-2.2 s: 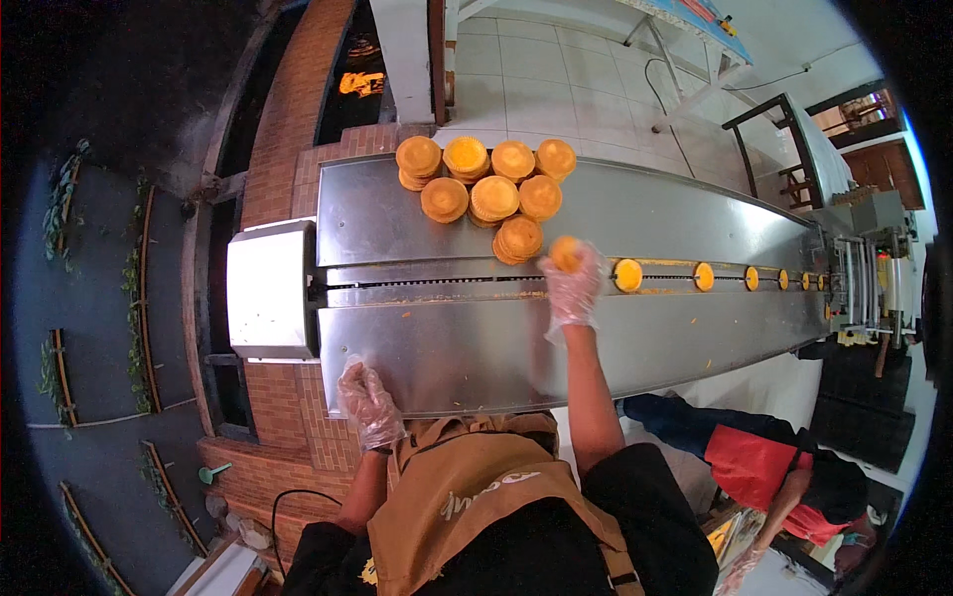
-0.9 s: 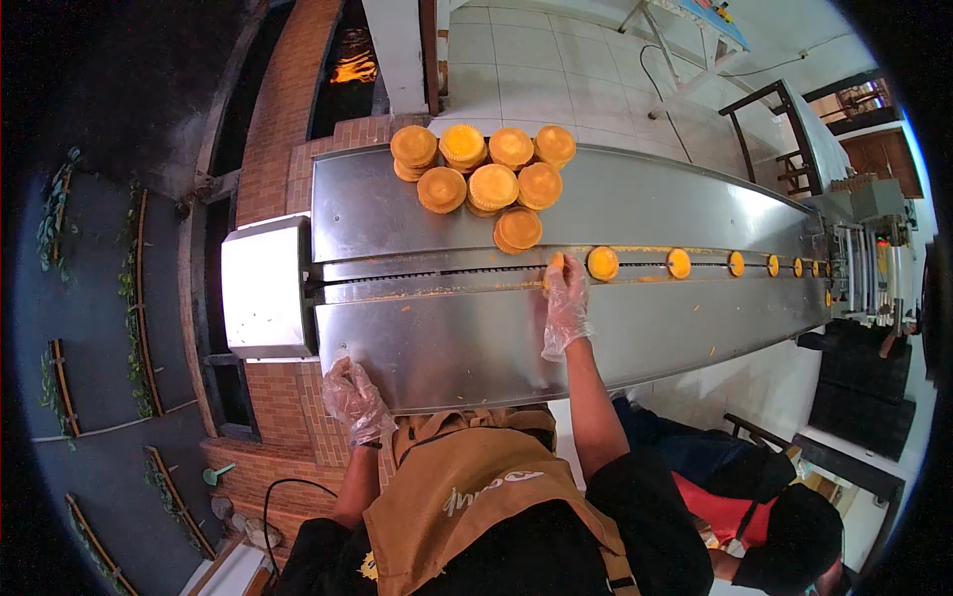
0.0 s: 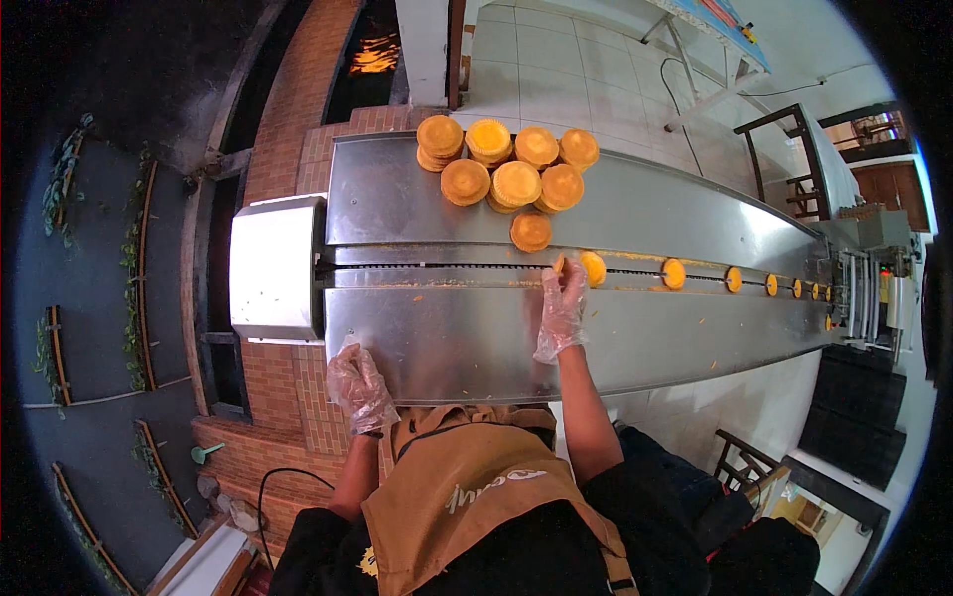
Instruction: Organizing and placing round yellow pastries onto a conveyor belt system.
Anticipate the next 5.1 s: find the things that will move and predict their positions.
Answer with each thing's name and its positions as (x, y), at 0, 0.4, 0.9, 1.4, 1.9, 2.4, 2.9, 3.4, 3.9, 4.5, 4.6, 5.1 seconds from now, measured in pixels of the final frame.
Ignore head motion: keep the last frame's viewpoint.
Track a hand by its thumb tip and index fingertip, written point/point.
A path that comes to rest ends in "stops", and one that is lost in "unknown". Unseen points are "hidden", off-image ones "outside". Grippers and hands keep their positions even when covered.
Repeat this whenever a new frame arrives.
round yellow pastry: (561, 267) (632, 273) (770, 290) (770, 290) (770, 290) (770, 290) hidden hidden hidden hidden hidden hidden
round yellow pastry: (532, 229) (522, 230) (773, 290) (773, 290) (773, 290) (773, 290) (773, 290) hidden hidden hidden hidden hidden
round yellow pastry: hidden hidden (476, 270) (776, 283) (776, 283) (776, 283) (776, 283) (776, 283) hidden hidden hidden hidden
round yellow pastry: (561, 185) (561, 185) (561, 185) (561, 190) (556, 266) (556, 266) (556, 266) (556, 266) (556, 266) hidden hidden hidden
round yellow pastry: hidden hidden hidden hidden (504, 272) (549, 269) (549, 269) (549, 269) (549, 269) (549, 269) hidden hidden
round yellow pastry: hidden hidden hidden hidden (554, 189) (556, 202) (591, 270) (801, 291) stops
round yellow pastry: hidden hidden hidden hidden hidden hidden (540, 249) (585, 269) (742, 281) stops
round yellow pastry: hidden hidden hidden hidden hidden hidden (552, 190) (552, 190) (560, 197) (609, 270) (789, 301) (789, 301)
right hand: (548, 271)/(564, 260) (512, 242)/(540, 219) (498, 267)/(509, 249) (542, 216)/(566, 198) (514, 271)/(526, 255) (542, 222)/(562, 206) (606, 262)/(615, 253) (594, 264)/(605, 252) (540, 217)/(556, 199) (583, 243)/(600, 230) (552, 223)/(572, 202) (552, 266)/(568, 246)

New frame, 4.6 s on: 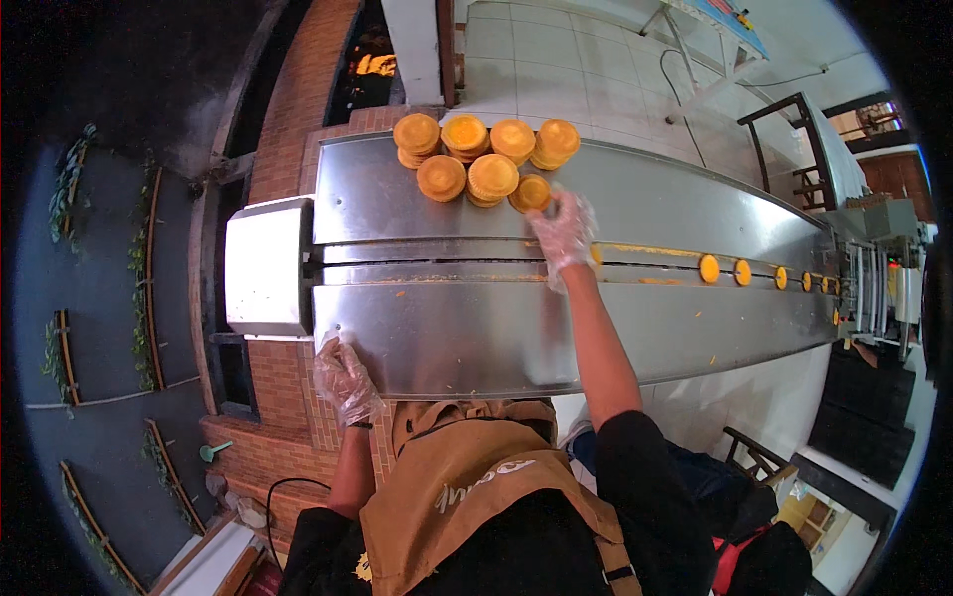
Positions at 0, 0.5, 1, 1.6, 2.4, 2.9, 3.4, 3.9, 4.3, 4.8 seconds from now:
round yellow pastry: hidden (549, 253) (592, 263) (592, 263) (592, 263) hidden hidden hidden hidden hidden
round yellow pastry: (558, 139) (558, 139) (559, 137) (784, 290) (784, 290) (784, 290) (784, 290) hidden hidden hidden
round yellow pastry: hidden hidden hidden (536, 258) (805, 279) (805, 279) (805, 279) (805, 279) (805, 279) hidden
round yellow pastry: hidden hidden hidden hidden (559, 265) (728, 270) stops
round yellow pastry: hidden hidden hidden hidden (557, 160) (561, 161) (652, 264) stops
round yellow pastry: hidden hidden hidden hidden hidden hidden (542, 258) (646, 265) stops
round yellow pastry: hidden hidden hidden hidden hidden hidden (553, 168) (539, 162) (544, 257) (599, 259)
right hand: (540, 215)/(560, 194) (540, 259)/(557, 238) (550, 156)/(566, 136) (545, 232)/(557, 222) (542, 270)/(569, 250) (546, 178)/(564, 164) (525, 267)/(550, 241) (527, 175)/(547, 147) (526, 264)/(550, 235) (485, 187)/(514, 160)

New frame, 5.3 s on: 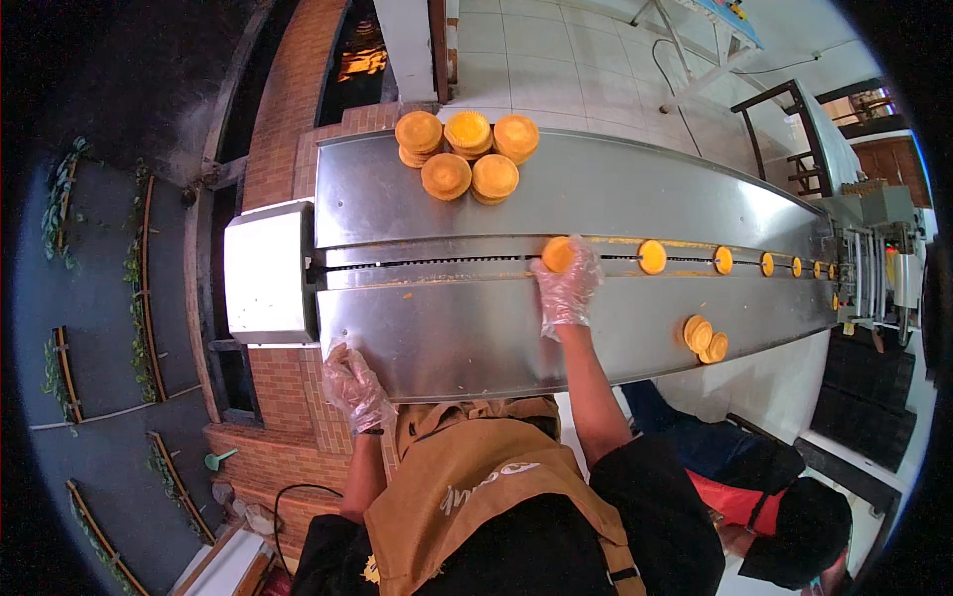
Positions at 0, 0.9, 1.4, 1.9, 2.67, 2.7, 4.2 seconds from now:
round yellow pastry: (558, 253) (795, 272) (795, 272) (795, 272) hidden hidden hidden
round yellow pastry: (494, 176) (564, 256) (661, 259) (788, 265) (788, 265) (788, 265) hidden
round yellow pastry: hidden (493, 179) (493, 179) (493, 179) (665, 254) (662, 253) (820, 265)
round yellow pastry: (445, 176) (445, 176) (445, 176) (445, 176) (441, 185) (444, 182) (557, 258)
round yellow pastry: hidden hidden hidden hidden (694, 337) (694, 337) (699, 265)
left hand: (350, 353)/(344, 347) (354, 352)/(344, 347) (352, 352)/(342, 344) (349, 355)/(339, 349) (457, 196)/(422, 157) (459, 193)/(424, 156) (541, 239)/(532, 238)
right hand: (535, 261)/(568, 238) (551, 263)/(569, 255) (660, 261)/(671, 259) (508, 211)/(531, 184) (647, 253)/(664, 249) (646, 255)/(660, 250) (689, 257)/(683, 247)

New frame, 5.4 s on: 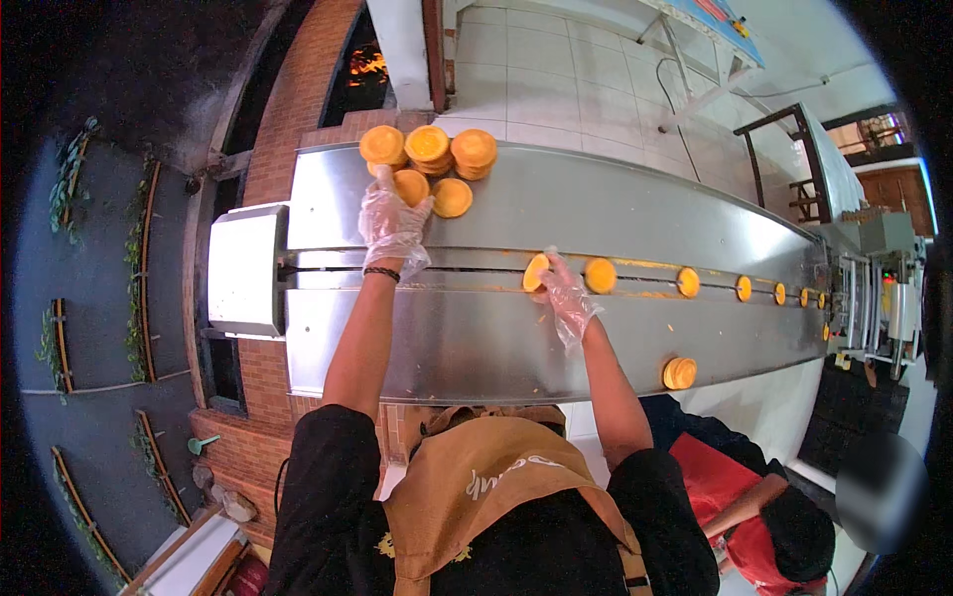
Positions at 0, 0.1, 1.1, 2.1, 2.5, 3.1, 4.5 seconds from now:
round yellow pastry: (538, 273) (515, 274) (515, 274) (515, 274) hidden hidden hidden
round yellow pastry: (410, 188) (399, 194) (340, 252) hidden hidden hidden hidden
round yellow pastry: (451, 197) (451, 197) (498, 270) (610, 276) (610, 276) (610, 276) hidden
round yellow pastry: (474, 148) (474, 148) (474, 148) (456, 266) (390, 279) (501, 275) (501, 275)
round yellow pastry: hidden hidden hidden (467, 157) (467, 157) (465, 174) (674, 280)
left hand: (422, 200)/(382, 169) (414, 205)/(380, 175) (350, 261)/(344, 247) (256, 312)/(250, 310) (263, 295)/(257, 291) stops
right hand: (537, 273)/(547, 251) (516, 249)/(534, 223) (503, 276)/(522, 258) (440, 277)/(462, 247) (398, 273)/(405, 258) (466, 197)/(483, 175) (502, 236)/(519, 203)

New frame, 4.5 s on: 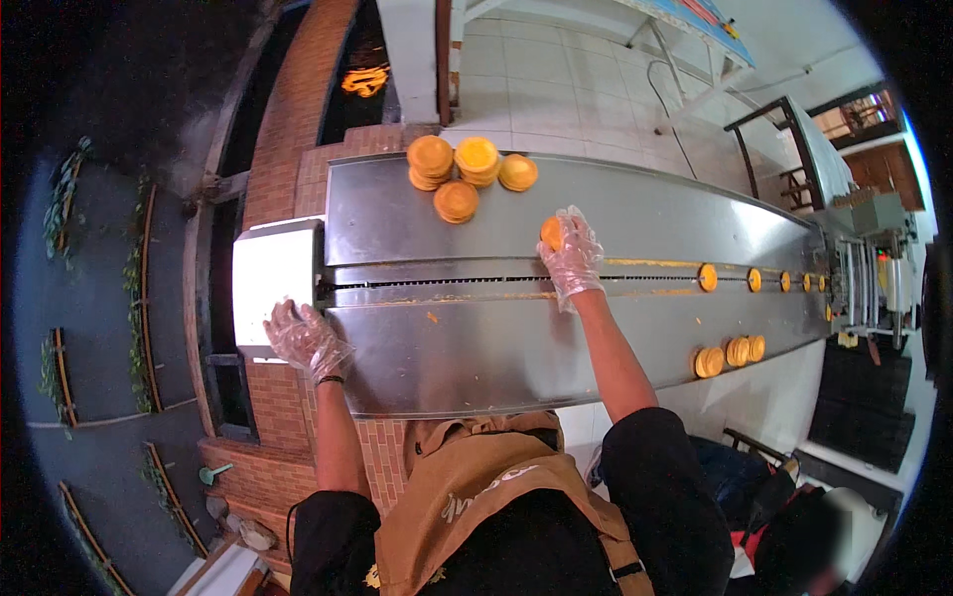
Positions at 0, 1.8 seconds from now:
round yellow pastry: (552, 234) (756, 274)
left hand: (301, 306)/(289, 303) (355, 412)/(396, 403)
right hand: (545, 243)/(561, 210) (757, 276)/(763, 274)

